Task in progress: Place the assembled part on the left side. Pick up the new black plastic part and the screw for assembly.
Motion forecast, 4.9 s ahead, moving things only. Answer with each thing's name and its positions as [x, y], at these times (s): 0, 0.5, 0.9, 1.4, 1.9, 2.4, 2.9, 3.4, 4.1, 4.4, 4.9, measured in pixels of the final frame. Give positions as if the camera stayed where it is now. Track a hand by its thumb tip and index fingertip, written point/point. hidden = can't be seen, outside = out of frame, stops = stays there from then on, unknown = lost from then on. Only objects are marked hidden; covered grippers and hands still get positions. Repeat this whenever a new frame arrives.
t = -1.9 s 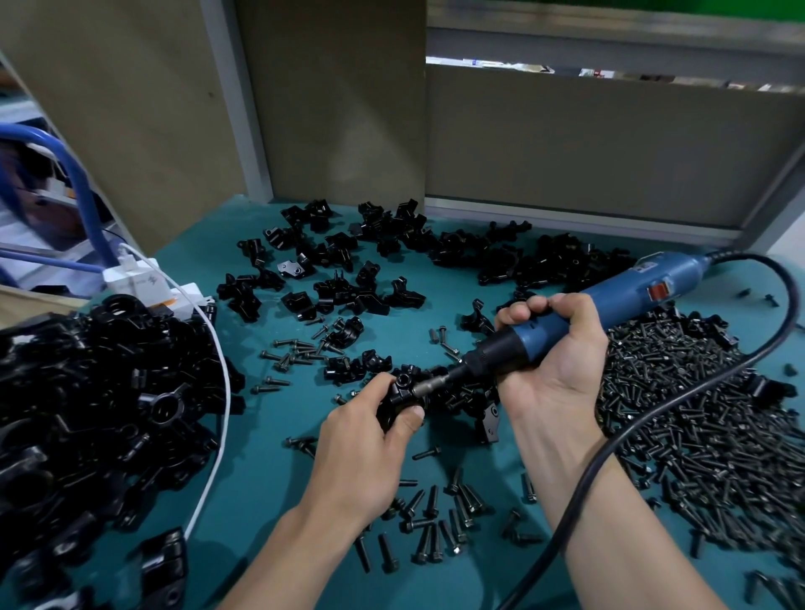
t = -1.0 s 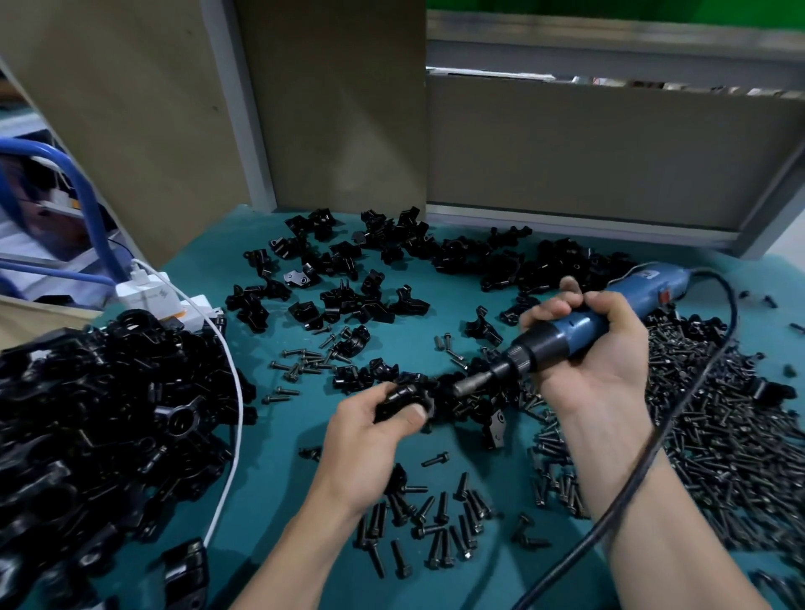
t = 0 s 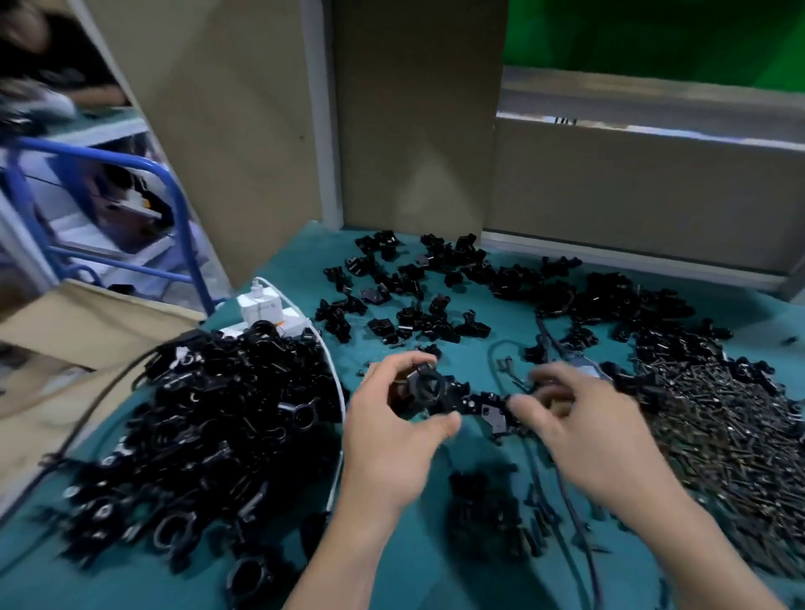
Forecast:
black ring clamp assembly: [419, 387] [220, 359] [208, 362] hidden hidden hidden hidden hidden hidden hidden hidden
black plastic clamp half: hidden hidden hidden hidden [441, 306] [493, 322] [491, 381] [496, 380] [457, 370] [488, 377] [498, 433]
black plastic clamp half with threaded boss: hidden hidden hidden hidden hidden hidden [584, 323] [584, 323] [572, 337] [558, 335] [517, 402]
left hand: [461, 416]/[439, 357] [237, 384]/[202, 341] [222, 378]/[172, 345] [350, 369]/[324, 320] [439, 359]/[415, 313] [490, 334]/[492, 303] [494, 390]/[495, 369] [503, 391]/[518, 382] [459, 365]/[470, 366] [497, 381]/[508, 390] [505, 433]/[525, 417]
right hand: [507, 393]/[524, 378] [227, 358]/[245, 344] [229, 360]/[203, 326] [428, 334]/[415, 307] [464, 331]/[443, 307] [483, 338]/[485, 310] [485, 402]/[474, 387] [534, 399]/[513, 373] [578, 341]/[572, 332] [560, 351]/[552, 324] [522, 419]/[513, 380]

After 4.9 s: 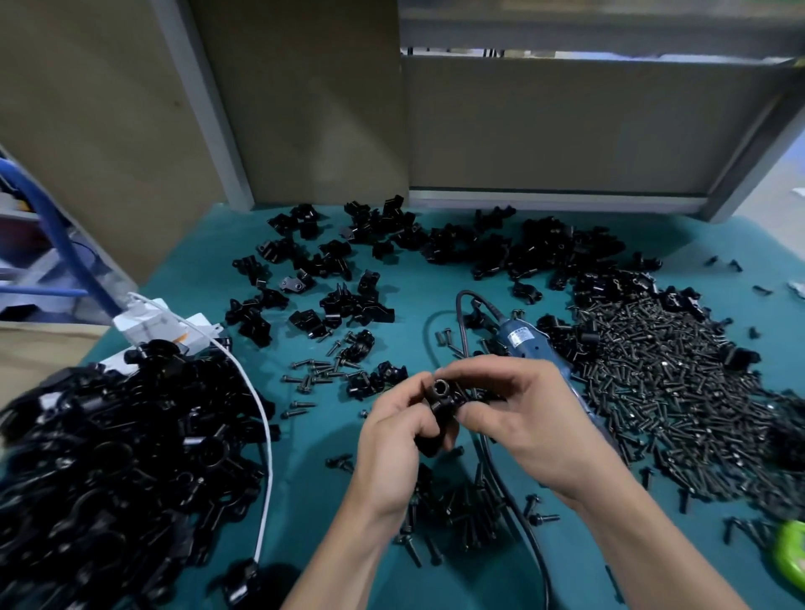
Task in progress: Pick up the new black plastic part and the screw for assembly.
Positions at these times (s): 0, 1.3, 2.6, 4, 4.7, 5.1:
black plastic clamp half: [430, 431] [364, 376] [405, 405] [414, 410] [412, 409] [404, 413]
black plastic clamp half with threaded boss: [444, 396] [382, 373] [417, 402] [429, 399] [427, 394] [421, 399]
dark metal screw: hidden hidden [452, 387] [445, 395] [441, 391] [437, 400]
left hand: [436, 431]/[458, 406] [371, 365]/[372, 354] [420, 390]/[423, 379] [453, 406]/[444, 386] [450, 404]/[451, 376] [442, 412]/[430, 375]
right hand: [455, 409]/[436, 373] [457, 461]/[441, 427] [463, 385]/[449, 372] [461, 386]/[451, 386] [445, 380]/[442, 392] [439, 396]/[441, 409]

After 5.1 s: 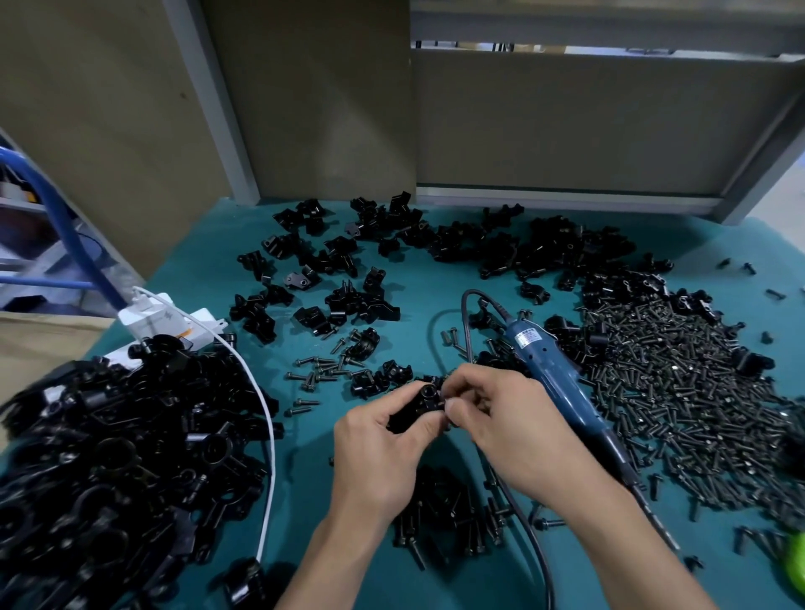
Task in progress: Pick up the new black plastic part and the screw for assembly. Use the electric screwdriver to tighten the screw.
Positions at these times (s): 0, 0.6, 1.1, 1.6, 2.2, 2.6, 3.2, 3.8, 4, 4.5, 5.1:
blue electric screwdriver: [571, 394] [571, 394] [571, 394] [571, 394] [571, 394] [571, 394] [568, 391] [625, 345] [609, 337] [607, 330] [597, 341]
black plastic clamp half: [409, 414] [415, 417] [416, 420] [416, 425] [423, 426] [417, 416] [412, 411] [408, 421] [413, 428] [413, 438] [422, 433]
black plastic clamp half with threaded boss: [426, 400] [433, 403] [437, 409] [433, 413] [440, 414] [432, 404] [424, 403] [418, 418] [422, 424] [422, 435] [429, 431]
dark metal screw: [443, 401] [447, 403] [452, 410] [445, 417] [452, 411] [443, 398] [428, 397] hidden hidden hidden [430, 425]
left hand: [448, 414]/[437, 376] [450, 422]/[436, 384] [454, 427]/[446, 392] [461, 433]/[460, 410] [465, 447]/[460, 423] [460, 433]/[455, 407] [442, 416]/[444, 407] [434, 444]/[433, 429] [436, 452]/[440, 429] [435, 463]/[438, 443] [446, 452]/[446, 442]
right hand: [445, 398]/[447, 411] [450, 396]/[450, 413] [451, 412]/[456, 419] [444, 420]/[450, 428] [452, 415]/[464, 422] [445, 395]/[470, 430] [562, 408]/[586, 371] [614, 366]/[607, 314] [573, 351]/[577, 321] [560, 306]/[576, 299] [553, 314]/[576, 310]

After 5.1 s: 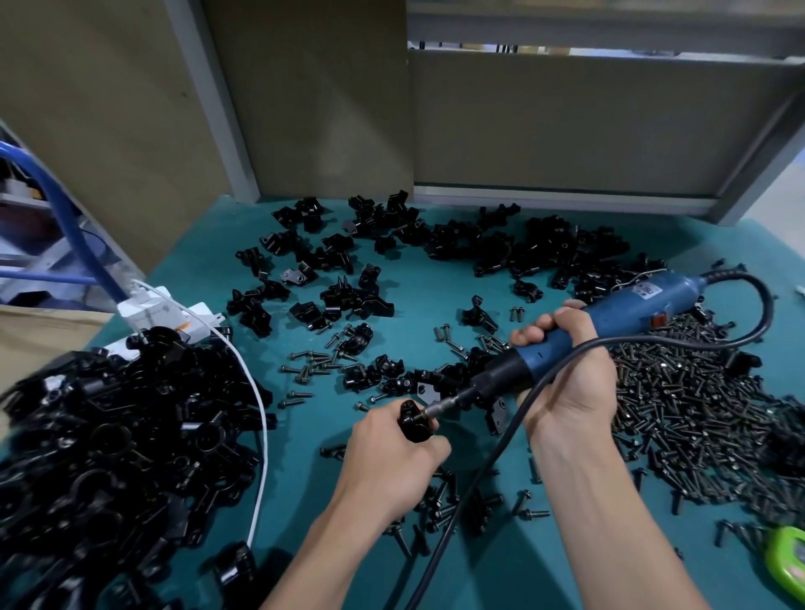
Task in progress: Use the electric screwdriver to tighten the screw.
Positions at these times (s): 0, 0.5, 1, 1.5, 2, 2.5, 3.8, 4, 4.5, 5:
blue electric screwdriver: [579, 335] [578, 323] [575, 311] [569, 324] [571, 328] [569, 345] [574, 337] [575, 332] stops
black plastic clamp half: [410, 425] [416, 431] [418, 433] [410, 422] [404, 414] [406, 404] [415, 417] [421, 426] [421, 430] [418, 422]
black plastic clamp half with threaded boss: [418, 423] [424, 430] [426, 431] [418, 419] [410, 413] [411, 402] [421, 414] [429, 425] [428, 427] [425, 420]
left hand: [434, 443]/[433, 434] [442, 453]/[442, 443] [443, 466]/[442, 459] [428, 440]/[428, 434] [428, 422]/[399, 389] [420, 427]/[408, 401] [436, 433]/[433, 429] [445, 446]/[436, 443] [445, 450]/[430, 434] [439, 443]/[429, 420]
right hand: [539, 310]/[560, 306] [531, 305]/[549, 295] [531, 304]/[547, 282] [535, 309]/[553, 296] [531, 310]/[551, 300] [529, 318]/[543, 325] [538, 312]/[559, 307] [541, 312]/[562, 306] stops

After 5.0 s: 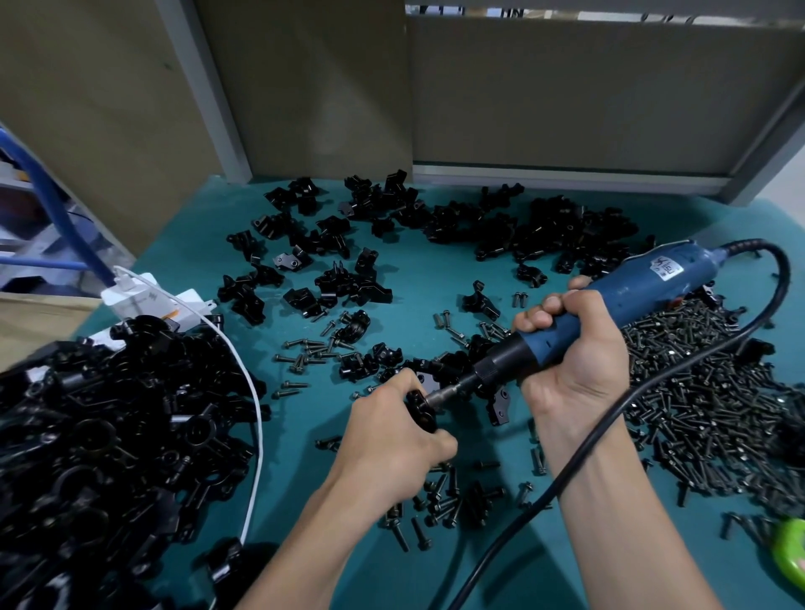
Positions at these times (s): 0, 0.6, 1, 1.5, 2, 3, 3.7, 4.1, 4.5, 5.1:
blue electric screwdriver: [585, 318] [586, 337] [559, 293] [557, 279] [600, 266] [588, 286] [567, 295] [570, 295] [590, 290] [588, 289]
black plastic clamp half: [416, 414] [419, 398] [418, 391] [415, 394] [366, 369] [415, 390] [409, 387] [409, 387] [402, 382] [393, 409]
black plastic clamp half with threaded boss: [424, 411] [424, 396] [424, 388] [423, 392] [375, 365] [422, 388] [415, 385] [415, 385] [408, 380] [402, 407]
left hand: [439, 435]/[428, 412] [433, 412]/[425, 390] [442, 403]/[436, 387] [444, 427]/[441, 419] [400, 373]/[392, 367] [433, 403]/[438, 386] [417, 402]/[427, 381] [420, 404]/[428, 386] [399, 395]/[414, 385] [372, 388]/[386, 376]
right hand: [546, 295]/[567, 287] [555, 304]/[569, 313] [543, 249]/[540, 266] [632, 219]/[542, 242] [667, 195]/[568, 221] [568, 247]/[585, 249] [540, 263]/[557, 264] [543, 262]/[558, 266] [562, 257]/[578, 258] [557, 252]/[567, 247]

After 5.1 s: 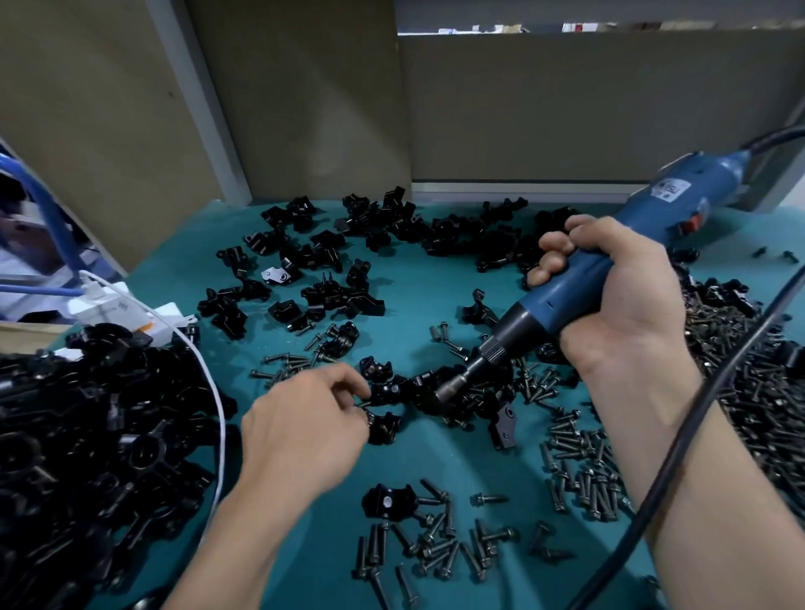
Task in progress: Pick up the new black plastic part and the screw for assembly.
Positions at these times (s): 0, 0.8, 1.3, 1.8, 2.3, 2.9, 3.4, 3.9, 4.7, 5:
blue electric screwdriver: [597, 274] [542, 300] [522, 344] [550, 363] [553, 372] [547, 377] stops
black plastic clamp half: [377, 429] [362, 394] [382, 392] [390, 388] [382, 409] [376, 408] [407, 384] [403, 386] [412, 375] [382, 364]
black plastic clamp half with threaded boss: [387, 426] [375, 363] [396, 369] [404, 371] [395, 373] [385, 361] [424, 342] [408, 359] [428, 349] [404, 344]
left hand: [353, 405]/[370, 390] [365, 368]/[385, 361] [377, 366]/[403, 371] [386, 359]/[404, 357] [396, 377]/[417, 377] [390, 378]/[406, 373] [432, 419]/[402, 368] [418, 430]/[423, 339] [422, 369]/[418, 329] [399, 363]/[397, 330]
right hand: [559, 238]/[570, 231] [536, 224]/[503, 252] [483, 326]/[510, 313] [511, 264]/[517, 321] [507, 330]/[533, 322] [374, 379]/[380, 362] [428, 361]/[414, 335] [416, 365]/[396, 340] [428, 370]/[413, 332] [402, 365]/[392, 336]

